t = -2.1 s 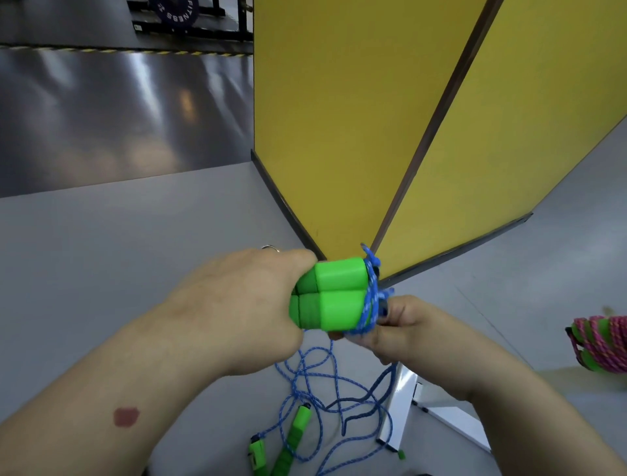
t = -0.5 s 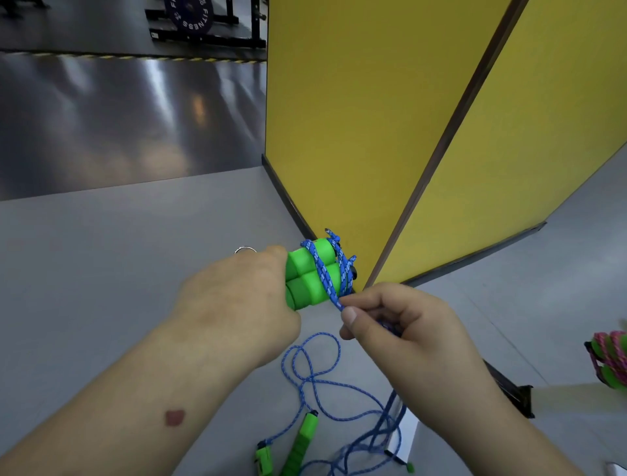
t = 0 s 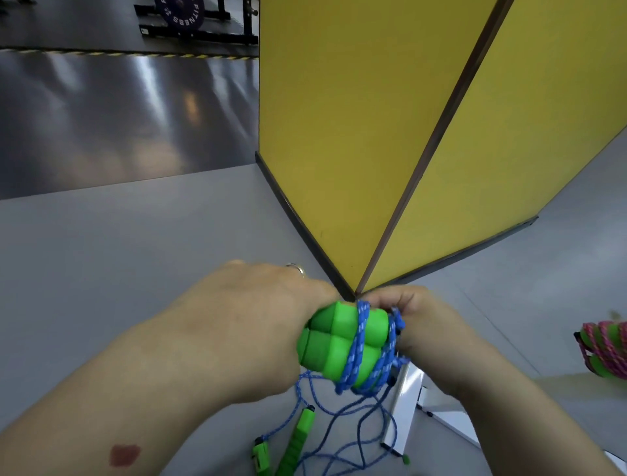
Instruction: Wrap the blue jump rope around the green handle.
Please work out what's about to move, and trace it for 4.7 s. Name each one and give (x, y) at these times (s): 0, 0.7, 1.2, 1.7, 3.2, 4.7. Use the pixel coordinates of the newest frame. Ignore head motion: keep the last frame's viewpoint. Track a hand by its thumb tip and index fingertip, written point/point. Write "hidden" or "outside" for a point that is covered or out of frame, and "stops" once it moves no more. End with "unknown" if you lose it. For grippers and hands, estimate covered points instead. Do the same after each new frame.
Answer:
blue jump rope with green handles: (343, 345) (328, 310) (308, 260) (321, 255) (330, 295) (358, 345)
left hand: (289, 334)/(312, 321) (290, 319)/(296, 301) (288, 288)/(274, 265) (286, 281)/(280, 259) (338, 325)/(328, 252) (321, 382)/(356, 294)
right hand: (358, 339)/(354, 338) (352, 297)/(331, 285) (342, 302)/(324, 291) (346, 311)/(349, 302) (353, 271)/(343, 280) (359, 299)/(361, 288)

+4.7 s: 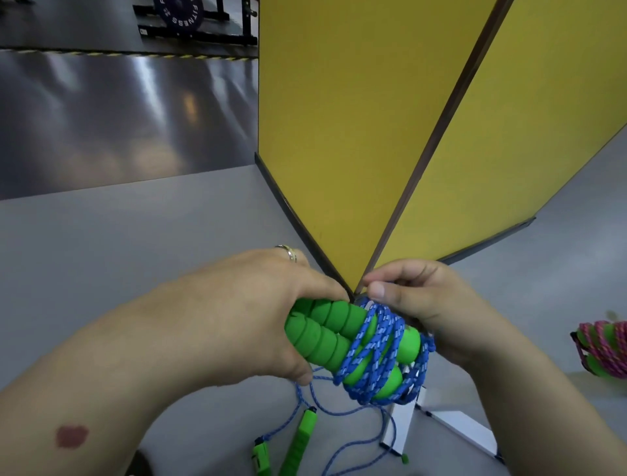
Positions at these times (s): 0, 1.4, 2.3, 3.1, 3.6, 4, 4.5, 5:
blue jump rope with green handles: (358, 345) (380, 282) (327, 250) (365, 237) (349, 230) (315, 226) (262, 214) (276, 243)
left hand: (321, 382)/(356, 295) (371, 312)/(353, 253) (333, 266)/(302, 244) (334, 214)/(304, 232) (315, 231)/(347, 254) unknown
right hand: (359, 299)/(360, 289) (366, 299)/(379, 300) (342, 282)/(324, 269) (347, 276)/(338, 280) (368, 252)/(354, 257) (336, 275)/(336, 257) (351, 266)/(357, 256) (354, 272)/(349, 258)

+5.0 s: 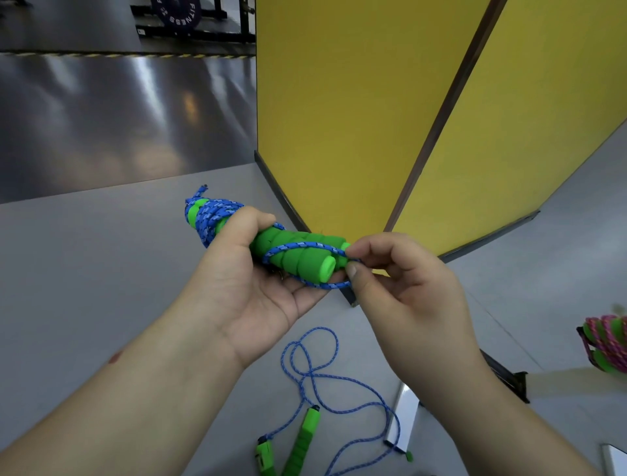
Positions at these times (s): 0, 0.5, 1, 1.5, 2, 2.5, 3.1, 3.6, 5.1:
blue jump rope with green handles: (271, 241) (279, 242) (291, 248) (355, 269) (335, 286) (329, 314) (316, 337) (314, 342) (312, 316)
left hand: (289, 216)/(303, 227) (295, 228)/(312, 221) (291, 247)/(328, 249) (312, 230)/(329, 214) (361, 248)/(363, 236) (354, 237)/(334, 235) (370, 264)/(348, 254) (368, 294)/(362, 258) (332, 256)/(331, 244)
right hand: (353, 270)/(346, 255) (372, 250)/(358, 238) (353, 253)/(339, 256) (379, 237)/(365, 240) (377, 243)/(366, 229) (380, 250)/(365, 231) (363, 268)/(355, 225) (358, 265)/(356, 224) (353, 267)/(345, 271)

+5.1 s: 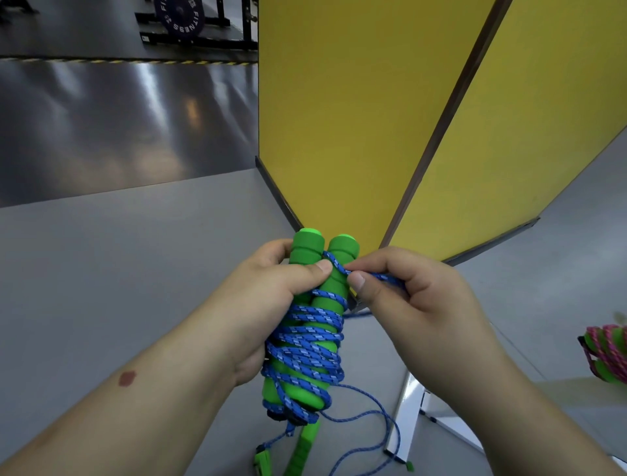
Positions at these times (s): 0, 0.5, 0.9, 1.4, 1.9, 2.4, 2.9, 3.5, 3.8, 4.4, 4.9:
blue jump rope with green handles: (312, 326) (304, 311) (316, 311) (329, 309) (339, 328) (336, 335) (417, 366) (470, 389) (464, 388) (465, 386) (470, 388)
left hand: (332, 265)/(332, 252) (315, 251)/(331, 243) (323, 248)/(328, 232) (328, 252)/(335, 231) (370, 259)/(356, 251) (370, 283)/(339, 240) (437, 321)/(402, 296) (465, 354)/(442, 342) (452, 363)/(434, 347) (457, 366)/(436, 359) (453, 355)/(444, 358)
right hand: (353, 277)/(345, 280) (374, 280)/(365, 273) (399, 291)/(370, 303) (395, 269)/(384, 288) (382, 274)/(372, 270) (376, 283)/(360, 261) (447, 325)/(433, 295) (478, 358)/(482, 358) (477, 367)/(475, 368) (477, 372)/(475, 364) (485, 376)/(485, 367)

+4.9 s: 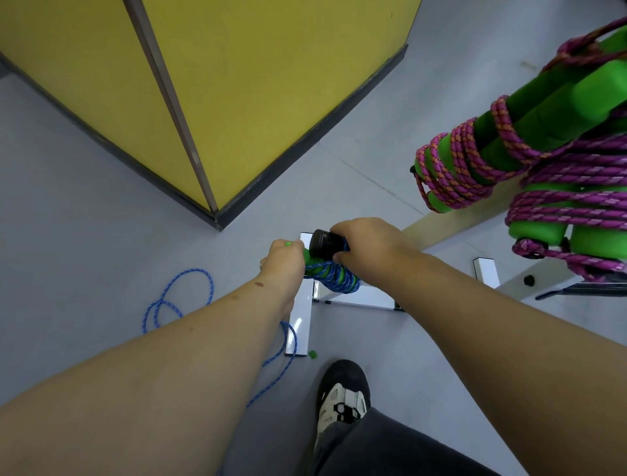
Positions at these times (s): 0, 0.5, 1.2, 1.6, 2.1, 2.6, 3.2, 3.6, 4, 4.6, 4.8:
blue jump rope with green handles: (327, 272) (329, 274) (342, 274) (341, 277) (367, 291) (343, 289) (350, 295) (339, 284) (346, 279) (345, 278) (342, 274)
left hand: (299, 245)/(300, 248) (306, 244)/(309, 244) (346, 279)/(350, 267) (353, 290)/(334, 274) (369, 278)/(368, 268) (327, 298)/(333, 286) (369, 278)/(360, 283) (349, 271)/(356, 280) (359, 252)/(360, 268) (351, 269)/(361, 280) (347, 259)/(357, 269)
right hand: (338, 253)/(339, 242) (344, 262)/(356, 248) (377, 263)/(373, 259) (382, 267)/(374, 248) (384, 271)/(381, 263) (388, 266)/(377, 257) (381, 266)/(375, 254) (386, 271)/(377, 252) (374, 263)/(370, 251) (378, 262)/(364, 256) (380, 271)/(363, 252)

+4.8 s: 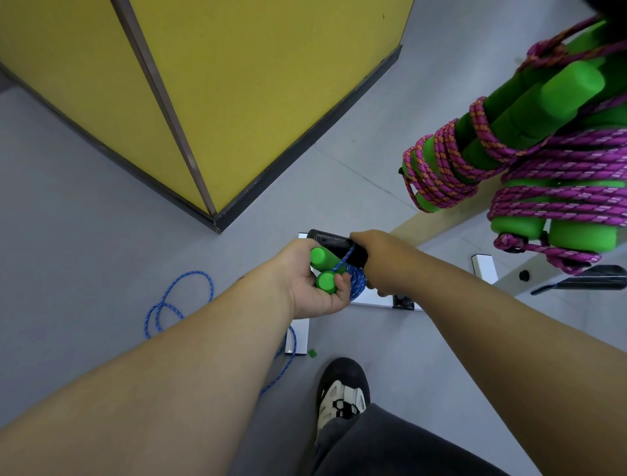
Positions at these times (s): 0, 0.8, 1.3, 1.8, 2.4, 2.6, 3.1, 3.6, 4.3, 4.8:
blue jump rope with green handles: (335, 271) (355, 268) (348, 277) (346, 276) (336, 281) stops
blue jump rope with green counter handles: (176, 306) (176, 306) (176, 306) (176, 306) (176, 306) (176, 306) (176, 306) (176, 306) (176, 306) (113, 467)
left hand: (340, 256)/(351, 266) (362, 266)/(362, 274) (340, 300)/(343, 279) (351, 295)/(342, 277) (316, 299)/(304, 260) (284, 304)/(281, 254) (191, 350)/(197, 271) outside/(73, 392) outside/(141, 425) (149, 470)/(158, 446)
right hand: (373, 267)/(356, 249) (366, 269)/(353, 255) (380, 268)/(360, 246) (378, 266)/(358, 245) (383, 267)/(367, 239) (387, 265)/(371, 243) (279, 312)/(271, 249) (157, 407)/(151, 348) (181, 442)/(167, 400) (198, 472)/(189, 444)

